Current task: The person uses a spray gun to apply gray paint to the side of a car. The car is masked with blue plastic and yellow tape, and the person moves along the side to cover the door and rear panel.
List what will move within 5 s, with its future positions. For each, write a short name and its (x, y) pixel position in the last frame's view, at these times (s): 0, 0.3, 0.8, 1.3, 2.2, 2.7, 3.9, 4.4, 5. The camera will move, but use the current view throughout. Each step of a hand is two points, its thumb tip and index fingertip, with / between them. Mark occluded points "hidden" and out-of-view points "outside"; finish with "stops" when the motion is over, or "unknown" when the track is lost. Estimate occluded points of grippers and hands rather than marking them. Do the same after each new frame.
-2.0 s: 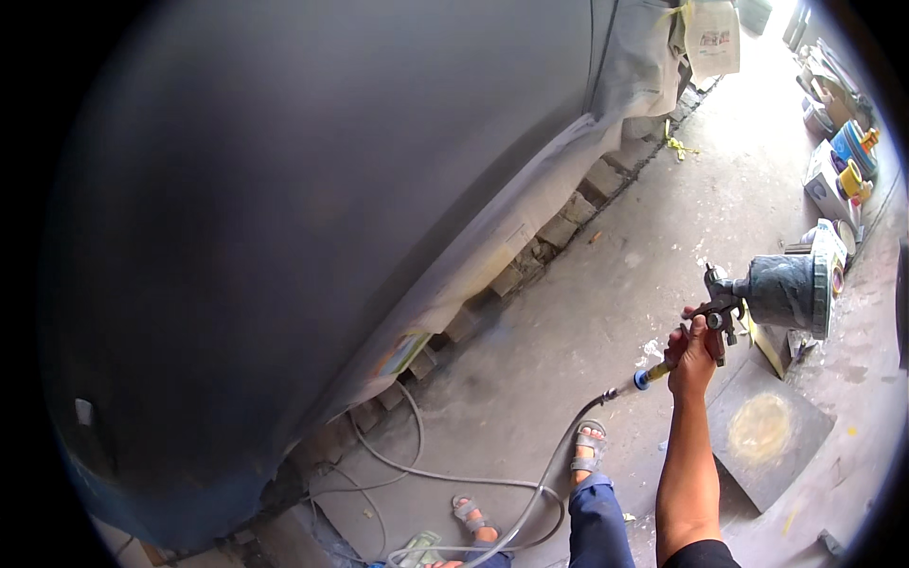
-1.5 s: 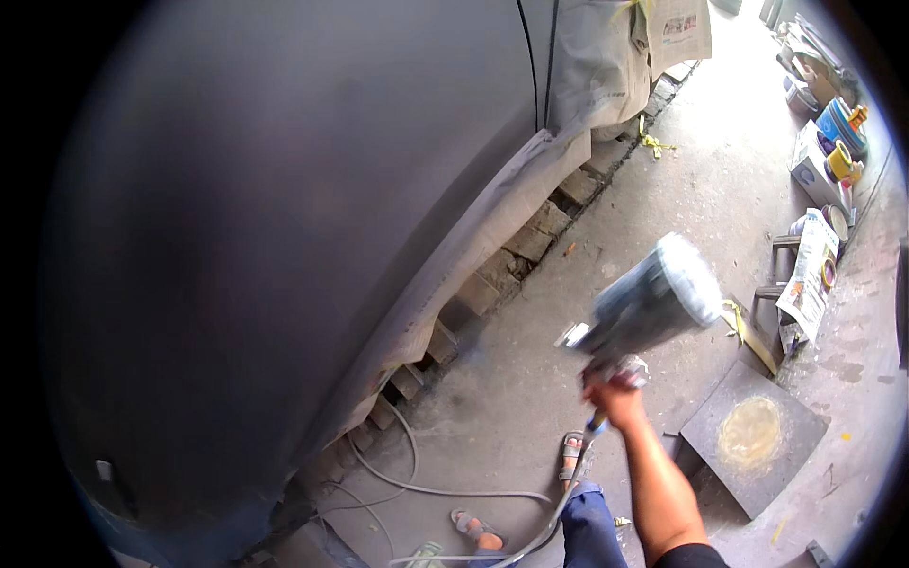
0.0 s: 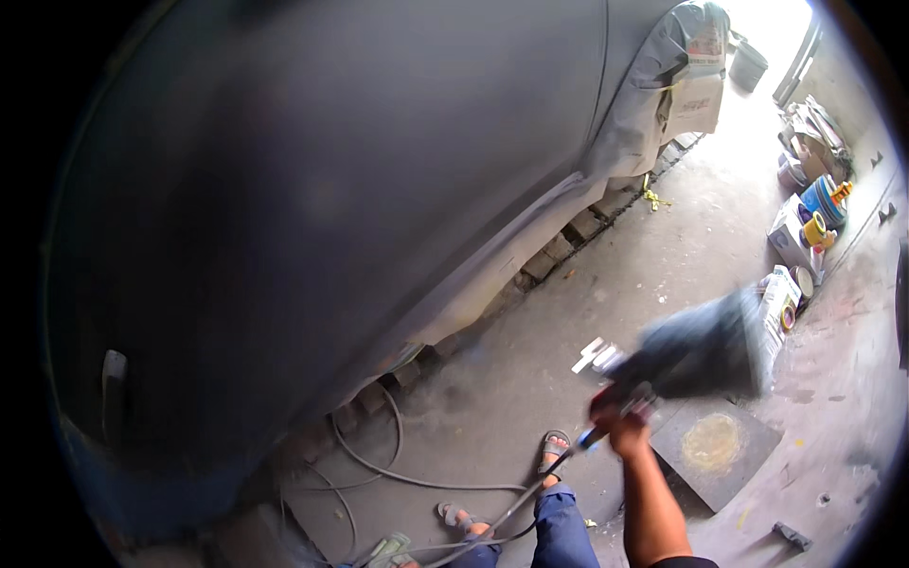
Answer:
spray gun with paint cup: (668, 362) (756, 318) outside (640, 505) (519, 562) outside outside hidden outside
gray air hose: (454, 487) (481, 536) (412, 496) (440, 554) (436, 562) (436, 562) (427, 566) (434, 565) (425, 548)
left hand: outside (449, 562)/(440, 559) outside outside outside outside outside outside outside
right hand: (599, 419)/(596, 411) (706, 334)/(701, 319) (428, 550)/(423, 539) (566, 503)/(577, 474) (464, 550)/(466, 533) outside/(498, 553) outside outside outside

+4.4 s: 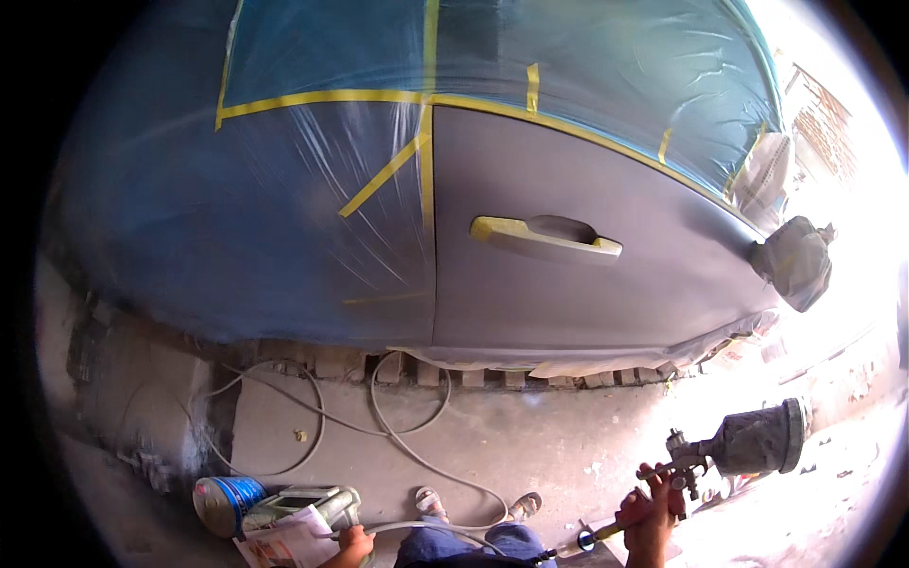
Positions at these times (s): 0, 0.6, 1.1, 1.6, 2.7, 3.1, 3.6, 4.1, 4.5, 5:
spray gun with paint cup: (724, 447) (727, 454) (760, 377) (785, 444) (712, 439) (669, 426) (738, 428) (790, 426) (703, 447) (790, 427)
gray air hose: (440, 527) (451, 508) (464, 528) (483, 526) (538, 504) (521, 512) (591, 491) (599, 483) (536, 514) (564, 496)
left hand: (375, 536)/(362, 530) (374, 531)/(359, 526) (389, 527)/(377, 520) (409, 516)/(401, 514) (502, 527)/(487, 524) (471, 539)/(456, 541) (563, 513)/(549, 507) (551, 512)/(538, 511) (505, 537)/(490, 537) (502, 530)/(485, 529)
right hand: (669, 477)/(659, 467) (678, 466)/(669, 460) (701, 457)/(686, 427) (748, 472)/(734, 469) (683, 446)/(679, 443) (642, 455)/(640, 451) (717, 427)/(715, 429) (766, 426)/(763, 421) (680, 449)/(679, 440) (757, 431)/(750, 428)

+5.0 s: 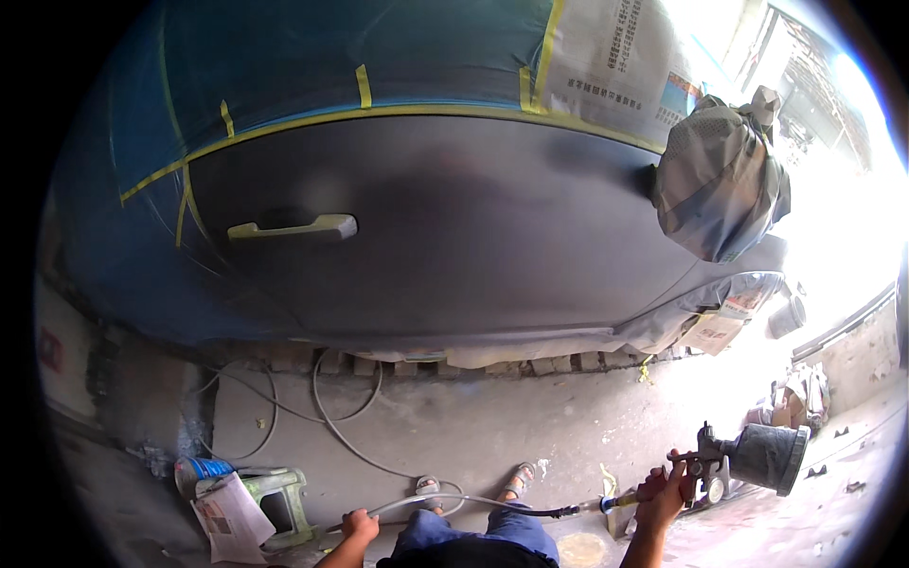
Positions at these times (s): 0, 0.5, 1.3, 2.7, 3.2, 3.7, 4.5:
spray gun with paint cup: (741, 457) (687, 393) (652, 391) (804, 377) (818, 341) (767, 360) (742, 420)
gray air hose: (454, 496) (445, 481) (402, 445) (548, 471) (577, 462) (601, 440) (609, 477)
left hand: (375, 518)/(363, 515) (365, 517)/(349, 513) (325, 475)/(312, 471) (485, 489)/(465, 483) (527, 464)/(507, 459) (557, 449)/(538, 447) (592, 501)/(572, 504)
right hand: (679, 459)/(673, 451) (608, 430)/(603, 419) (559, 408)/(562, 388) (771, 401)/(765, 391) (791, 373)/(782, 369) (748, 398)/(746, 394) (741, 420)/(739, 417)

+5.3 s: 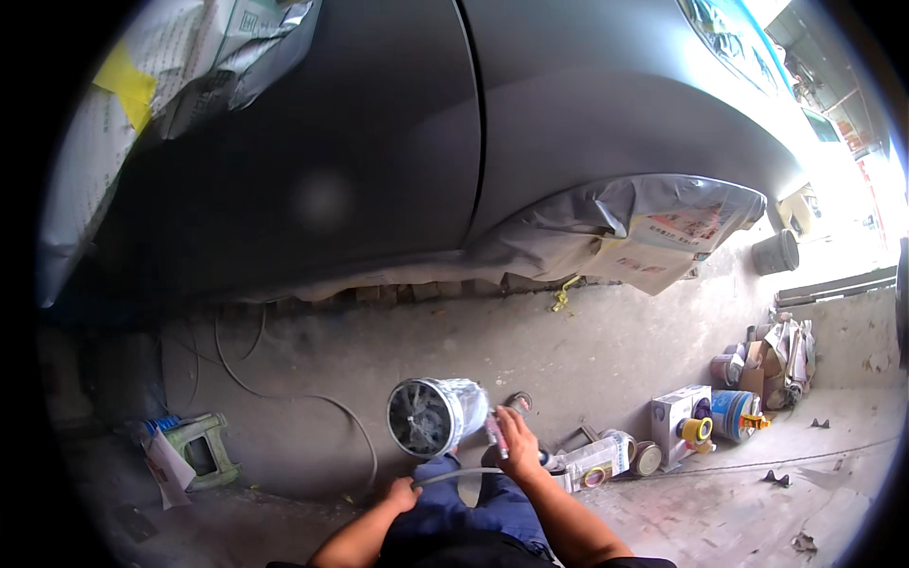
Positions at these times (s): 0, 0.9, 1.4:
spray gun with paint cup: (447, 417) (484, 375) (573, 414)
gray air hose: (454, 474) (462, 467) (442, 451)
left hand: (423, 488)/(413, 482) (414, 495)/(410, 488) (383, 482)/(375, 472)
right hand: (500, 433)/(504, 405) (520, 405)/(528, 378) (543, 439)/(545, 419)

